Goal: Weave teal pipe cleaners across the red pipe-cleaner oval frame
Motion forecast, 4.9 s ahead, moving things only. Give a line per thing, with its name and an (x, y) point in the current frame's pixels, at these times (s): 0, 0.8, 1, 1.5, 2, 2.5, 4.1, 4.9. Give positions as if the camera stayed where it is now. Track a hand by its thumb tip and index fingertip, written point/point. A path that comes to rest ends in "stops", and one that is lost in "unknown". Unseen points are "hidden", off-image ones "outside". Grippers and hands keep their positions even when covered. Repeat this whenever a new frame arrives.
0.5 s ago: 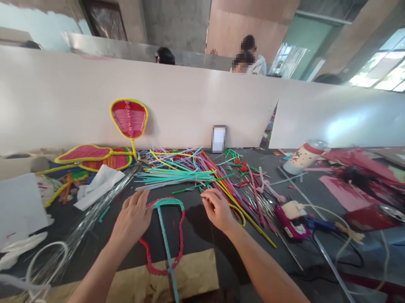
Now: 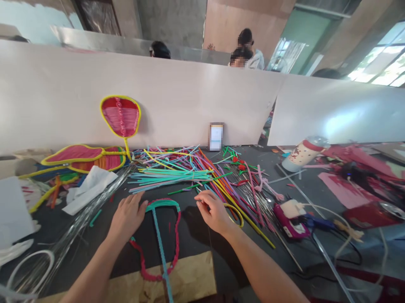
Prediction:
red and teal pipe-cleaner oval frame: (159, 238) (159, 238) (161, 241) (160, 244) (163, 239) (166, 237) (169, 233) (170, 236)
left hand: (146, 201)/(145, 193) (153, 204)/(150, 203) (153, 209)/(152, 203) (150, 215)/(156, 206) (155, 210)/(156, 204) (155, 207)/(157, 200) (155, 202)/(154, 194) (160, 203)/(160, 196)
right hand: (200, 203)/(195, 199) (207, 194)/(217, 174) (218, 187)/(229, 172) (197, 208)/(191, 201) (198, 206)/(192, 199) (216, 153)/(219, 145) (193, 201)/(189, 190) (189, 207)/(183, 199)

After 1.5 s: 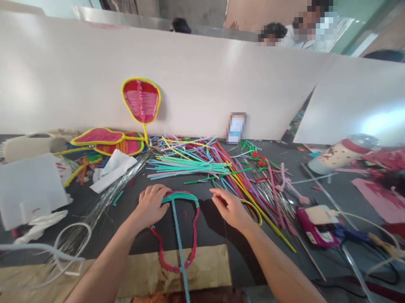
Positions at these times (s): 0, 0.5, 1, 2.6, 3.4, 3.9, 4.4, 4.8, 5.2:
red and teal pipe-cleaner oval frame: (177, 229) (179, 224) (182, 223) (187, 221) (188, 223) (192, 227) (198, 217) (193, 220) (197, 233)
left hand: (167, 201)/(172, 193) (172, 196)/(173, 190) (172, 194)/(173, 187) (174, 189)/(172, 181) (179, 190)/(178, 183) unknown
right hand: (215, 199)/(209, 192) (217, 198)/(211, 190) (235, 145)/(239, 137) (212, 193)/(208, 181) (208, 198)/(201, 190) (209, 197)/(202, 193) (219, 188)/(213, 186) (213, 193)/(207, 190) (208, 198)/(204, 191)

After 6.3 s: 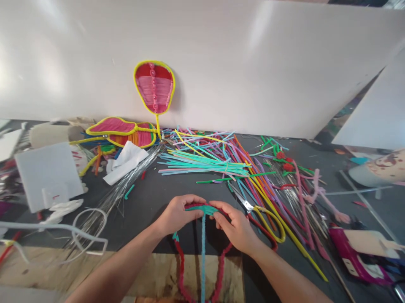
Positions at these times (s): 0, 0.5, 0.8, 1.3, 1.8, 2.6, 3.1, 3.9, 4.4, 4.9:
red and teal pipe-cleaner oval frame: (203, 250) (205, 252) (205, 252) (205, 252) (212, 239) (202, 219) stops
left hand: (204, 212)/(207, 203) (206, 216)/(209, 207) (206, 215)/(209, 207) (207, 216)/(209, 208) (199, 204)/(201, 204) (184, 185)/(184, 182) (212, 236)/(211, 200) (195, 198)/(189, 180) (202, 209)/(200, 186) (205, 215)/(202, 188)
right hand: (216, 212)/(209, 204) (214, 216)/(208, 208) (214, 215)/(209, 211) (212, 215)/(208, 211) (225, 204)/(222, 193) (237, 198)/(232, 187) (235, 199)/(226, 190) (232, 200)/(218, 185) (223, 178)/(215, 169) (205, 206)/(206, 186)

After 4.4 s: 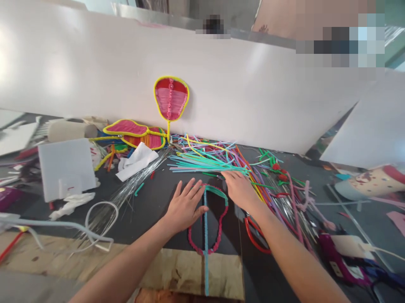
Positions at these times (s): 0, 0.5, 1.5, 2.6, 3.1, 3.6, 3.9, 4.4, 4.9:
smartphone: hidden hidden (292, 185) hidden (269, 132) (263, 133) stops
left hand: (208, 208)/(206, 187) (211, 213)/(207, 190) (197, 187)/(196, 179) (197, 189)/(197, 179) (195, 191)/(196, 181) (194, 191)/(198, 181) (193, 191)/(197, 181) (194, 192)/(196, 181) (195, 192)/(199, 183)
right hand: (227, 181)/(220, 173) (210, 206)/(211, 188) (259, 179)/(265, 161) (275, 177)/(286, 166) (258, 136)/(282, 129) (251, 139)/(276, 132) (256, 139)/(280, 131) (265, 185)/(269, 171) (274, 199)/(279, 193)

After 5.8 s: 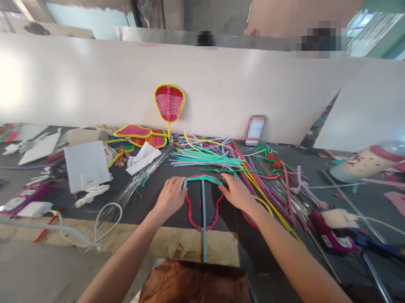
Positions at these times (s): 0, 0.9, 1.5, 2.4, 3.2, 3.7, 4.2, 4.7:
red and teal pipe-cleaner oval frame: (204, 202) (209, 225) (209, 228) (208, 231) (207, 218) stops
left hand: (185, 188)/(188, 182) (210, 192)/(208, 195) (212, 196)/(206, 199) (211, 191)/(207, 199) (205, 187)/(204, 188) (207, 190)/(206, 193) (200, 180)/(201, 175) (181, 223)/(186, 204)
right hand: (222, 186)/(220, 175) (213, 193)/(210, 188) (212, 197)/(209, 186) (211, 192)/(210, 198) (220, 194)/(214, 191) (217, 195)/(212, 188) (225, 184)/(220, 179) (205, 210)/(202, 190)

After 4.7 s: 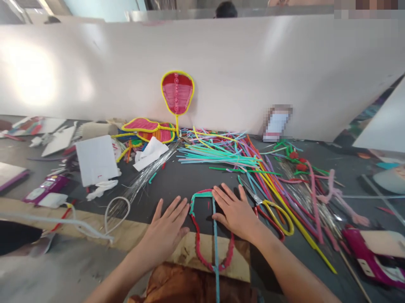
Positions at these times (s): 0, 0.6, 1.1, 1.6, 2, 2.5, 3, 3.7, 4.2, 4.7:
red and teal pipe-cleaner oval frame: (215, 229) (215, 229) (215, 229) (215, 209) (216, 192) (230, 169) (238, 167) (225, 174) (224, 172) (218, 179)
scissors with red and yellow handles: (265, 209) (265, 209) (265, 209) (276, 205) stops
left hand: (186, 227)/(192, 206) (195, 241)/(198, 215) (215, 285)/(227, 280) unknown
right hand: (213, 214)/(211, 192) (237, 200)/(229, 185) (270, 217)/(264, 204) (280, 210)/(274, 198) (228, 203)/(216, 200) (240, 192)/(231, 182) (233, 192)/(229, 189) (224, 198)/(221, 193) (234, 191)/(231, 183) (231, 191)/(227, 190)

